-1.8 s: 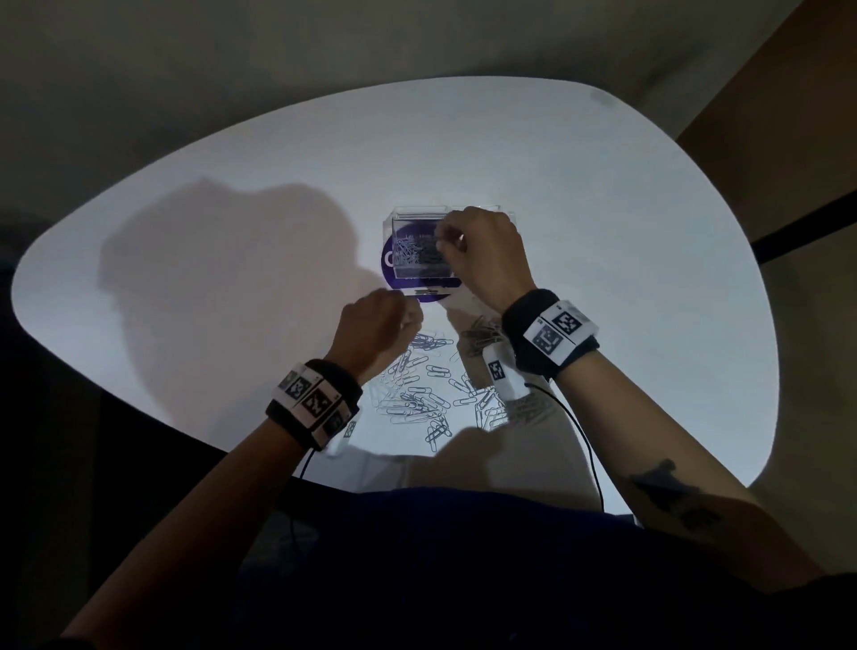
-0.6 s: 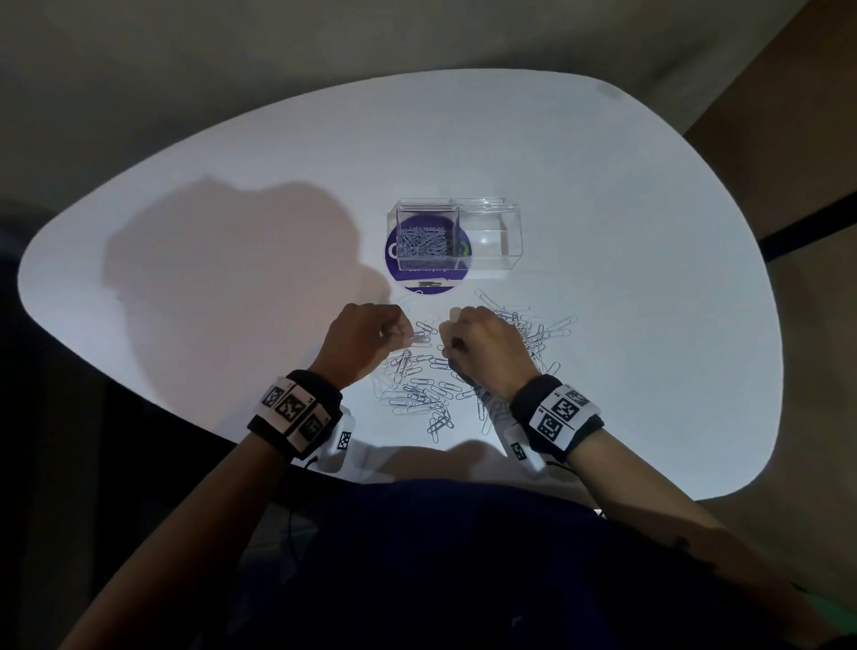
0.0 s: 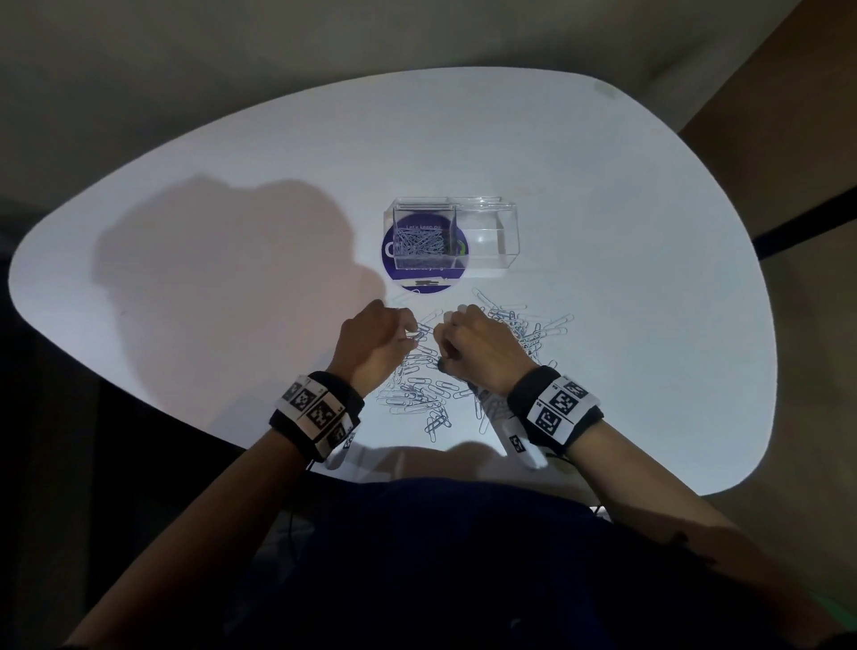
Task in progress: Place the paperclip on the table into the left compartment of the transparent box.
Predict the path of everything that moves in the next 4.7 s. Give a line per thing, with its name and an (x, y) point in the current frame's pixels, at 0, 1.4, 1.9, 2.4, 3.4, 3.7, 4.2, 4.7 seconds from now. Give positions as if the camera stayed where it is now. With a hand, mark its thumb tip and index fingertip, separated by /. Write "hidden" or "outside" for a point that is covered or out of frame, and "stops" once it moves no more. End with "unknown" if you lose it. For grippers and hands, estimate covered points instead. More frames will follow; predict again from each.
small bunch of paperclips: hidden (412, 345) (388, 225) hidden hidden hidden hidden hidden
left hand: (417, 337)/(414, 331) (405, 356)/(414, 352) (399, 229)/(408, 231) (417, 248)/(426, 251) (438, 334)/(447, 340) (435, 331)/(437, 334) (431, 328)/(435, 328) (448, 339)/(451, 324)
right hand: (441, 364)/(452, 355) (443, 254)/(440, 252) (454, 232)/(442, 232) (507, 328)/(507, 312) (498, 334)/(488, 319) (492, 342)/(495, 342) (512, 326)/(513, 325) (482, 345)/(490, 343)

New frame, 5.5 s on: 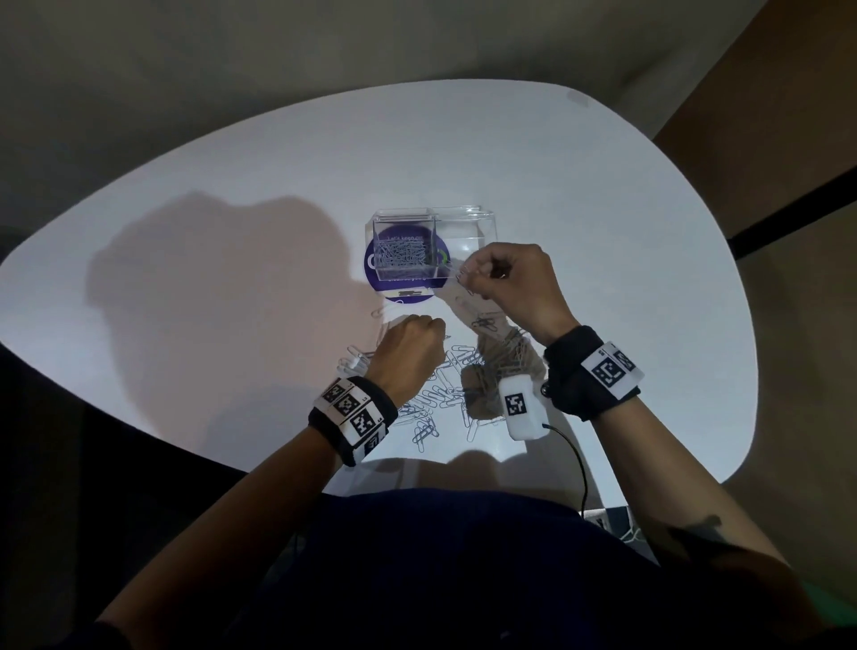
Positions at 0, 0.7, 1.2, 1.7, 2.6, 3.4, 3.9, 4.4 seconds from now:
paperclip: (462, 273) (441, 244) hidden hidden hidden hidden hidden hidden
left hand: (427, 347)/(430, 352) (394, 241)/(398, 243) (404, 250)/(410, 254) (407, 253)/(412, 259) (454, 338)/(462, 334) (460, 319)/(455, 332) (510, 327)/(494, 332) (471, 338)/(472, 336)
right hand: (465, 281)/(466, 277) (449, 246)/(439, 242) (505, 294)/(490, 287) (501, 331)/(496, 332) (539, 315)/(535, 318) (522, 342)/(523, 338) (548, 328)/(549, 324) (527, 327)/(532, 342)

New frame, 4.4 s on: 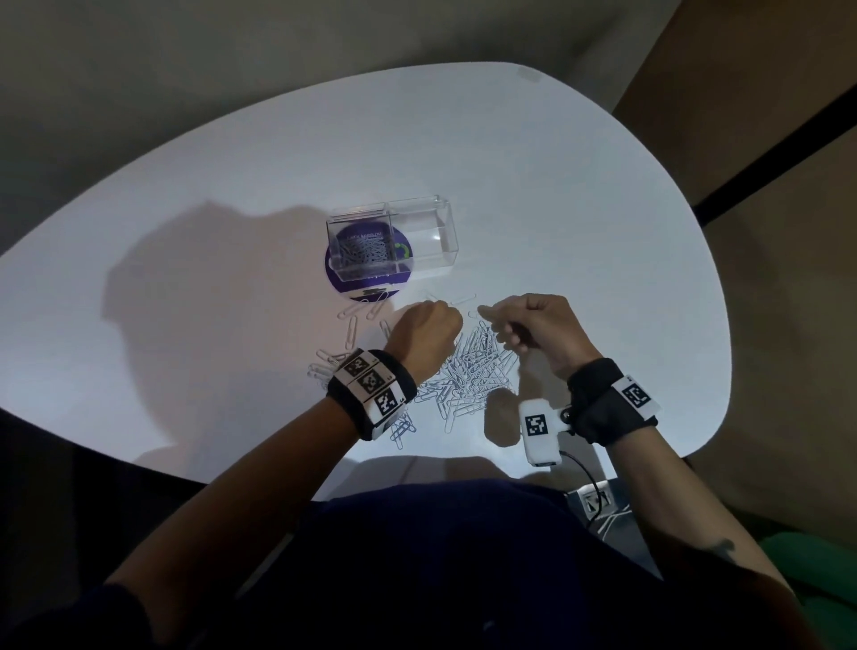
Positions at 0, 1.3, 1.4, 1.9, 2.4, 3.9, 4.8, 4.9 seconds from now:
left hand: (439, 329)/(440, 327) (351, 240)/(359, 250) (346, 242)/(363, 242) (314, 327)/(323, 323) (331, 361)/(334, 361) (340, 362)/(331, 358) (343, 380)/(339, 366) (346, 380)/(337, 367)
right hand: (490, 312)/(499, 326) (432, 259)/(420, 257) (408, 238)/(389, 236) (371, 249)/(348, 242) (398, 382)/(402, 371) (387, 369)/(380, 365) (380, 375)/(382, 368) (381, 374)/(384, 367)

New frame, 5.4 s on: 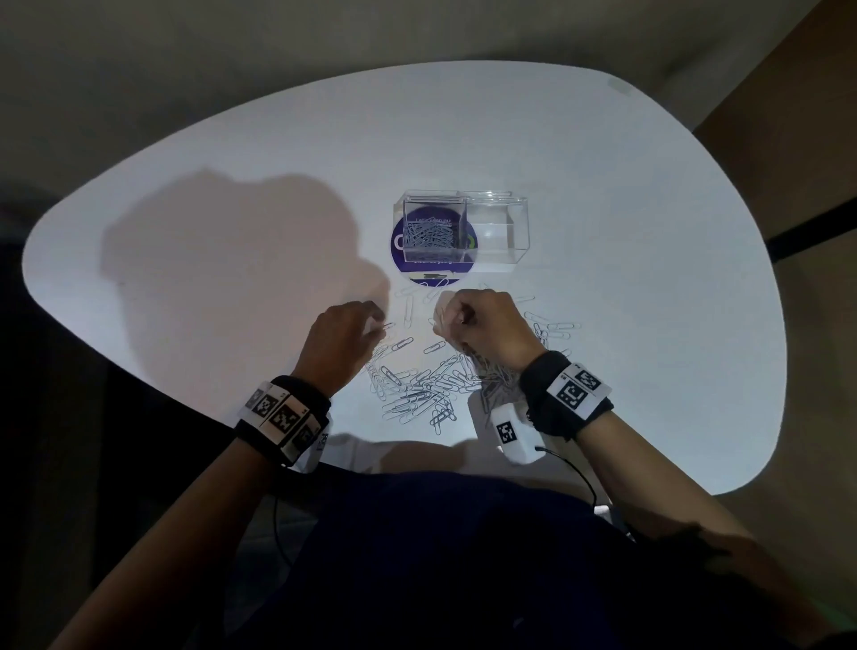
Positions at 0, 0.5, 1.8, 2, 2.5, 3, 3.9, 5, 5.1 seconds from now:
small bunch of paperclips: (386, 326) (400, 336) hidden hidden (399, 337) hidden hidden hidden hidden
left hand: (386, 330)/(382, 324) (406, 341)/(404, 341) (390, 355)/(391, 359) (393, 362)/(392, 354) (393, 342)/(388, 348) (398, 329)/(385, 344) (427, 377)/(419, 367) (433, 377)/(435, 370) (433, 380)/(434, 373)
right hand: (448, 328)/(450, 330) (433, 326)/(449, 338) (450, 330)/(460, 339) (447, 346)/(465, 354) (460, 348)/(470, 359) (446, 351)/(445, 354) (455, 368)/(458, 369) (452, 383)/(457, 374) (452, 394)/(457, 383)

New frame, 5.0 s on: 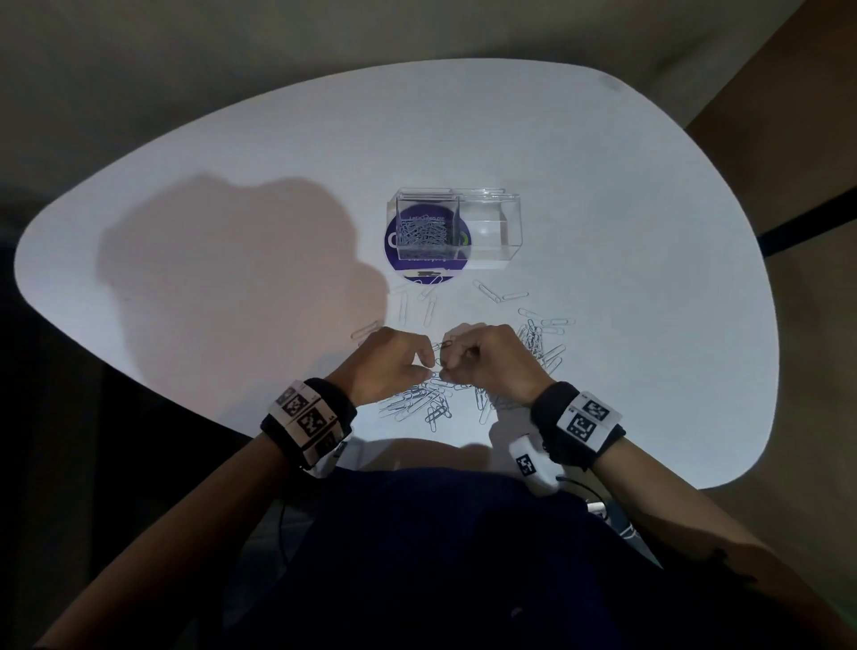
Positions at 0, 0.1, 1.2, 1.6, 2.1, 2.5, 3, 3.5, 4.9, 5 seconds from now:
small bunch of paperclips: hidden hidden hidden hidden hidden hidden (442, 346) hidden (404, 349) hidden
left hand: (428, 374)/(430, 367) (427, 377)/(429, 370) (407, 226)/(402, 241) (406, 217)/(421, 211) (410, 331)/(414, 322) (396, 333)/(399, 327) (437, 349)/(429, 352) (406, 338)/(416, 331) (424, 342)/(427, 347) (438, 339)/(420, 349)
right hand: (447, 379)/(452, 371) (446, 390)/(451, 379) (451, 258)/(445, 266) (446, 230)/(430, 211) (460, 296)/(447, 293) (475, 356)/(478, 348) (497, 356)/(498, 346) (466, 377)/(470, 377) (489, 338)/(487, 344) (480, 334)/(491, 349)

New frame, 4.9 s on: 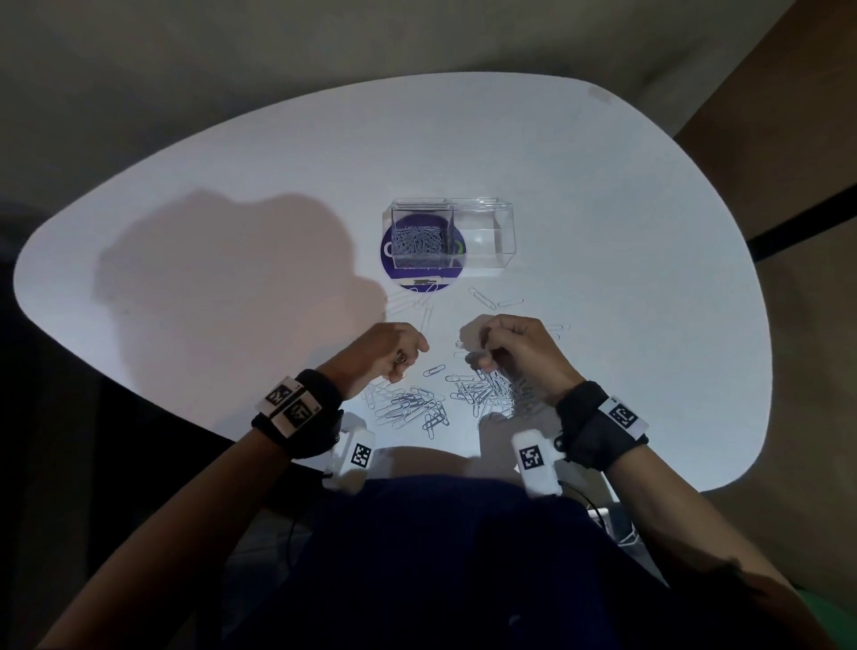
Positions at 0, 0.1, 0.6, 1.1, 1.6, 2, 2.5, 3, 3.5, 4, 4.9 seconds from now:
small bunch of paperclips: (400, 357) hidden hidden hidden (378, 369) hidden hidden hidden (418, 362) hidden hidden
left hand: (420, 349)/(423, 354) (434, 346)/(416, 357) (428, 364)/(428, 361) (427, 365)/(418, 362) (392, 355)/(403, 363) (408, 396)/(395, 377) (402, 393)/(402, 388) (405, 391)/(400, 380) (403, 361)/(405, 360) (393, 361)/(390, 363) (402, 392)/(375, 373)
right hand: (485, 344)/(483, 351) (475, 340)/(487, 355) (468, 369)/(467, 363) (450, 362)/(458, 357) (458, 356)/(452, 365) (438, 430)/(451, 400) (445, 393)/(460, 391) (459, 357)/(442, 350) (452, 375)/(443, 374) (441, 377)/(459, 371) (414, 372)/(438, 372)

